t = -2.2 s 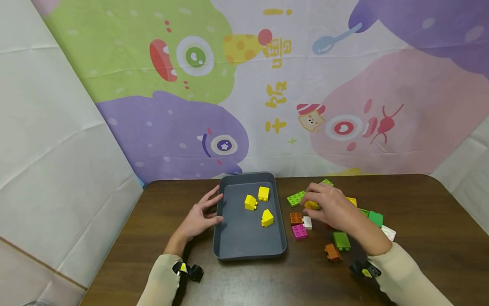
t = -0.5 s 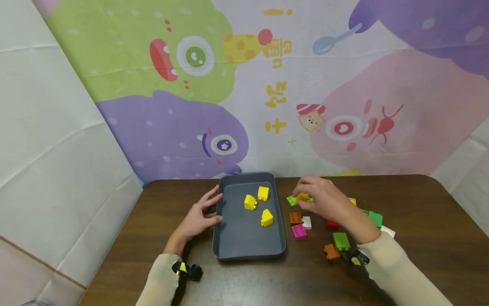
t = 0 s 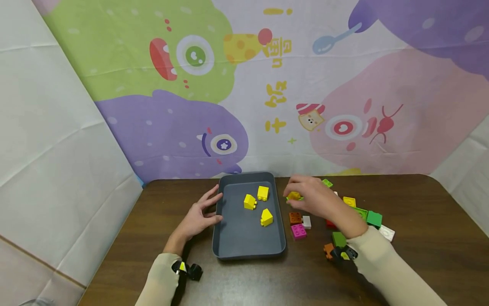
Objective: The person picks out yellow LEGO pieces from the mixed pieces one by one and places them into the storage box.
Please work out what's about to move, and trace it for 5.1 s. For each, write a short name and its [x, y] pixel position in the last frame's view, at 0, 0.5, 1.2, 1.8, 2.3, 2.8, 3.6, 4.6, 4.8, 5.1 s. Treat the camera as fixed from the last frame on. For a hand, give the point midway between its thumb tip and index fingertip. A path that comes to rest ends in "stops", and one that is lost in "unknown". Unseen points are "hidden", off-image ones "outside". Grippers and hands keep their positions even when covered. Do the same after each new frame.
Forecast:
flat yellow square LEGO piece: [294, 196] [287, 196] [278, 199] [265, 202] [255, 205] [246, 207] [246, 214] [247, 219] stops
right hand: [282, 199] [276, 200] [268, 205] [258, 209] [250, 210] [241, 214] [241, 219] [243, 222] stops

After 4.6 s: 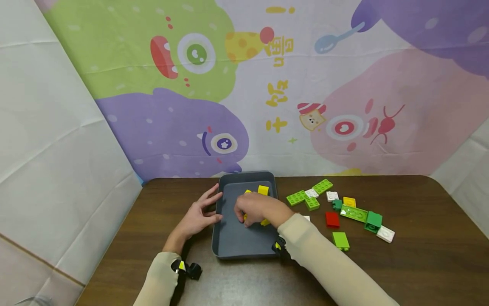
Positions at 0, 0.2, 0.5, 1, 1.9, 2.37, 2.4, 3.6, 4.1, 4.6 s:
right hand: [243, 222] [242, 222] [242, 222] [239, 223] [237, 219] [238, 212] [238, 212] [253, 207] [260, 204] [268, 203]

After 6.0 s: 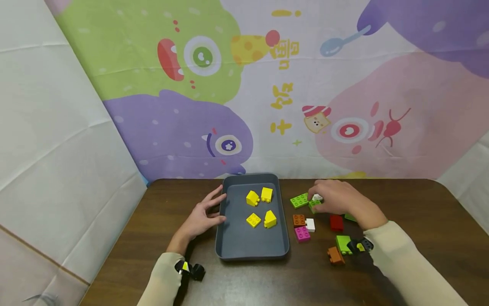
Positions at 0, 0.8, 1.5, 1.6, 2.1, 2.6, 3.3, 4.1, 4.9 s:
right hand: [305, 206] [319, 203] [334, 198] [336, 199] [340, 205] [340, 207] [341, 209] [341, 209] [338, 206]

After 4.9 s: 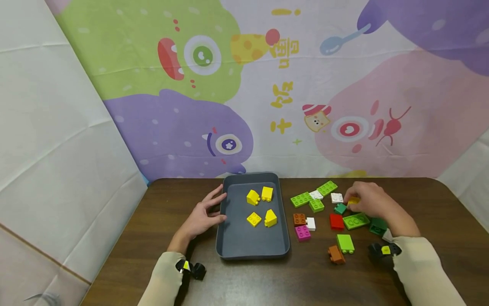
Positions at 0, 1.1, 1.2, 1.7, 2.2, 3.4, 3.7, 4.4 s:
flat yellow square LEGO piece: [354, 201] [351, 189] [351, 188] [348, 185] [346, 186] [331, 186] [323, 186] [311, 182]
right hand: [339, 205] [335, 192] [334, 191] [333, 188] [331, 188] [315, 190] [309, 190] [298, 188]

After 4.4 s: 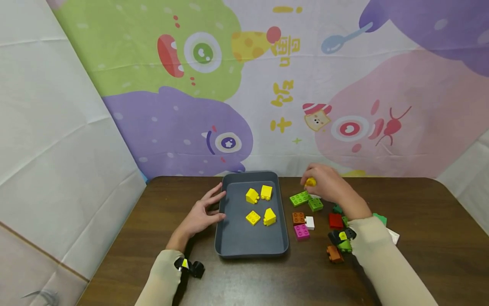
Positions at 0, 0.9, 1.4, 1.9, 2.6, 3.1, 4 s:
flat yellow square LEGO piece: [311, 181] [294, 180] [283, 180] [271, 180] [258, 192] [259, 198] [261, 208]
right hand: [298, 187] [283, 185] [274, 185] [262, 186] [252, 198] [254, 204] [258, 213]

